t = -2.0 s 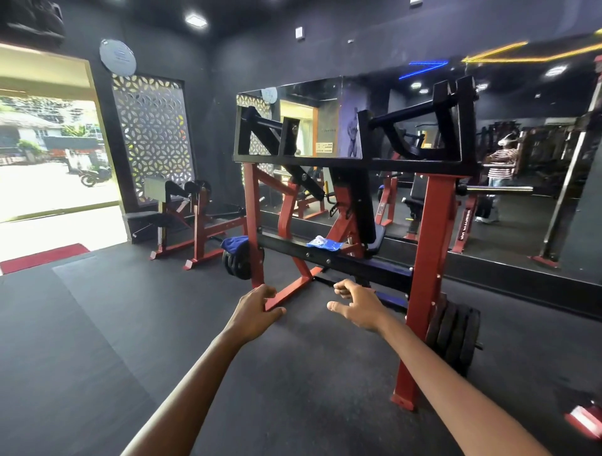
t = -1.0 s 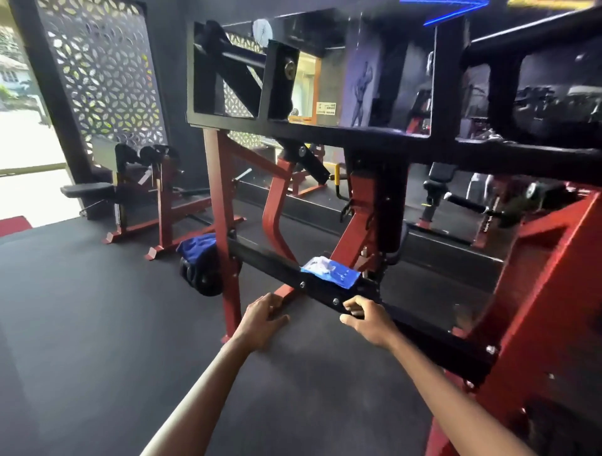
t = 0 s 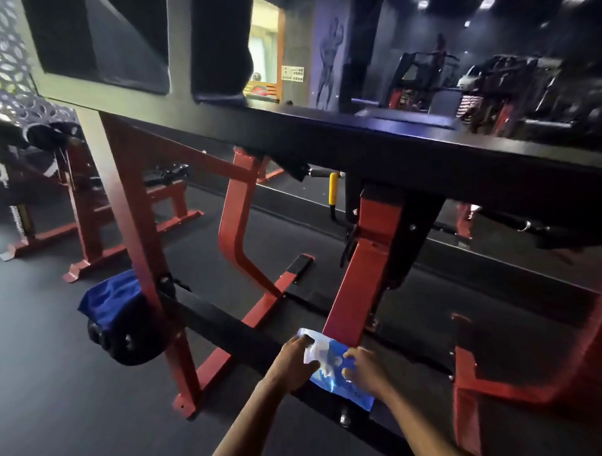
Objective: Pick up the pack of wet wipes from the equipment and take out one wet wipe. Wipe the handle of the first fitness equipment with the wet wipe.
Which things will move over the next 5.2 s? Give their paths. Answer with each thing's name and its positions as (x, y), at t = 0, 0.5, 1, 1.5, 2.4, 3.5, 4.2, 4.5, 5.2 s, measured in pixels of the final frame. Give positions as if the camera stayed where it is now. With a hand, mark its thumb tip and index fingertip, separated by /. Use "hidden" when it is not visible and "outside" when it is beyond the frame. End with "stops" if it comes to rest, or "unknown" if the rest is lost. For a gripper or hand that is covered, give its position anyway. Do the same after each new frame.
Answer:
white wet wipe: hidden hidden (336, 358) (344, 357) (269, 300) outside outside outside (108, 137)
left hand: (315, 362)/(312, 341) (329, 371)/(327, 349) (323, 374)/(320, 347) (325, 383)/(325, 355) (186, 313)/(176, 298) outside outside outside (83, 130)/(85, 127)
right hand: (348, 370)/(345, 369) (343, 364)/(334, 363) (354, 353)/(351, 352) (362, 339)/(357, 333) (255, 276)/(251, 273) outside outside outside (118, 130)/(115, 128)

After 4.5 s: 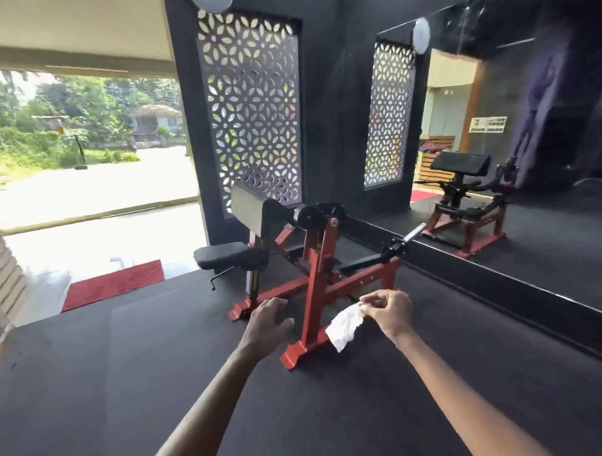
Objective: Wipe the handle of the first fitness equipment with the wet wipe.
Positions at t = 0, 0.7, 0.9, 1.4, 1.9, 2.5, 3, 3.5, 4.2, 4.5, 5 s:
white wet wipe: (344, 326) (433, 240) (447, 231) (459, 199) (455, 182) (429, 172) (403, 168) (385, 170) (353, 180) (349, 180) (330, 181)
left hand: (291, 320)/(286, 303) (399, 229)/(397, 222) (416, 221)/(414, 216) (431, 195)/(430, 192) (429, 183)/(427, 181) (411, 175)/(408, 174) (391, 175)/(387, 174) (377, 178)/(373, 177) (355, 186)/(352, 185) (350, 182)/(346, 182) (330, 183)/(326, 183)
right hand: (361, 308)/(360, 302) (449, 231)/(446, 229) (458, 220)/(455, 218) (472, 193)/(468, 190) (460, 175)/(456, 174) (431, 167)/(428, 165) (403, 166)/(402, 165) (383, 167)/(382, 166) (349, 177)/(349, 177) (345, 177)/(345, 176) (328, 178)/(326, 177)

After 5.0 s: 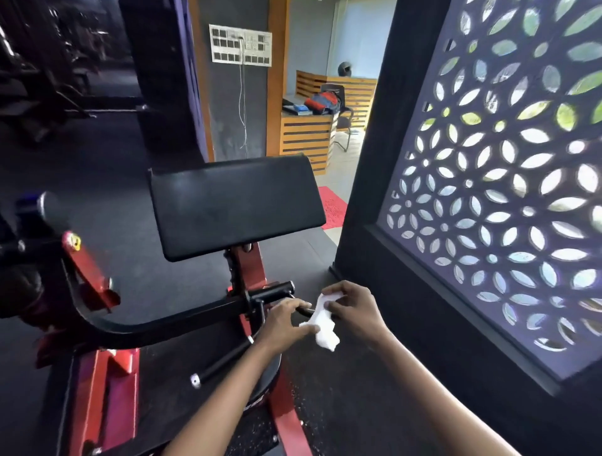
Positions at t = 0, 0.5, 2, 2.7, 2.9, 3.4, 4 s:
white wet wipe: (324, 324) (333, 275) (341, 272) (344, 259) (345, 259) (349, 259) (350, 268)
left hand: (318, 329)/(313, 312) (319, 262)/(317, 266) (320, 273)/(328, 265) (331, 247)/(336, 249) (335, 260)/(336, 253) (318, 253)/(329, 250) (336, 250)/(338, 248)
right hand: (329, 307)/(323, 296) (355, 259)/(353, 253) (352, 269)/(350, 265) (349, 246)/(350, 249) (351, 256)/(349, 251) (363, 239)/(359, 250) (343, 266)/(345, 258)

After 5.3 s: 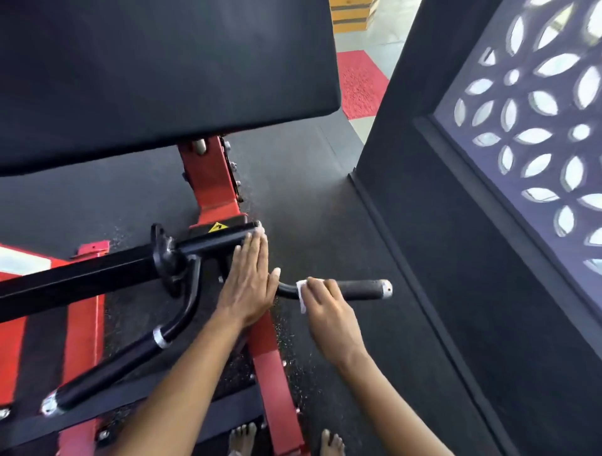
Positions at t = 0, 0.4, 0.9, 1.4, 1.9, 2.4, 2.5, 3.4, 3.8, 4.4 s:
white wet wipe: (304, 294) (375, 292) (305, 292) (331, 283) (316, 278) (307, 308) (325, 297) (366, 317) (352, 307) (302, 318)
left hand: (275, 270)/(261, 239) (271, 268)/(257, 234) (270, 269)/(257, 239) (273, 269)/(260, 238) (271, 268)/(259, 238) (270, 269)/(260, 238) (271, 268)/(260, 237) (271, 268)/(260, 238) (270, 269)/(260, 238) (202, 317)/(181, 276)
right hand: (312, 307)/(306, 290) (381, 303)/(374, 295) (307, 297)/(306, 292) (347, 284)/(335, 283) (329, 281)/(316, 280) (317, 317)/(315, 299) (330, 308)/(330, 295) (369, 320)/(372, 315) (341, 309)/(346, 296) (305, 323)/(295, 321)

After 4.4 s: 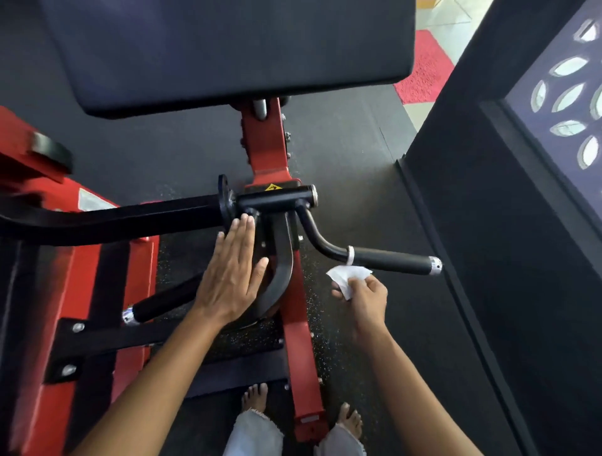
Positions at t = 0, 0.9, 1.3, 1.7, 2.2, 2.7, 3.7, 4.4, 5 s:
white wet wipe: (347, 278) (156, 301) (146, 297) (142, 302) (176, 279) (163, 289) (136, 309) (150, 318) (169, 290)
left hand: (257, 260)/(242, 222) (134, 326)/(131, 295) (127, 245)/(120, 214) (125, 230)/(124, 208) (120, 227)/(120, 209) (123, 228)/(122, 208) stops
right hand: (349, 284)/(340, 280) (163, 313)/(153, 292) (143, 322)/(133, 303) (141, 322)/(133, 300) (172, 308)/(165, 283) (131, 296)/(133, 300) (136, 332)/(131, 315) (157, 320)/(156, 314) (172, 296)/(166, 282)

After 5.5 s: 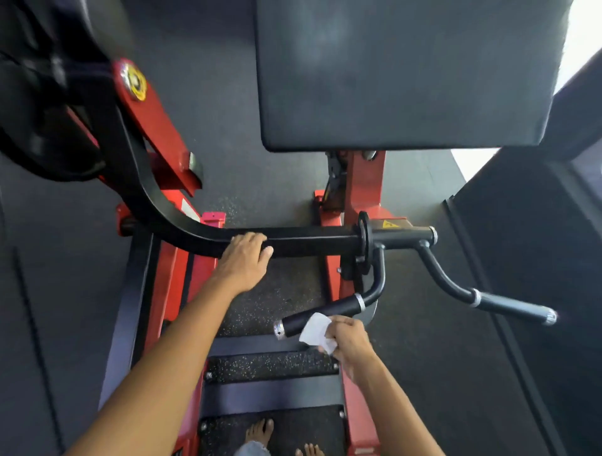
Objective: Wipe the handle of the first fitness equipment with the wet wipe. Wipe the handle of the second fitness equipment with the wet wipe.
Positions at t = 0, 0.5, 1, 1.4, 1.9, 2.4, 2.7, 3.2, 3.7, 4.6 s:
white wet wipe: (318, 332) (241, 270) hidden hidden hidden hidden hidden hidden hidden hidden
left hand: (268, 246)/(264, 236) (78, 338)/(74, 311) unknown
right hand: (328, 340)/(318, 330) (230, 266)/(241, 281) unknown

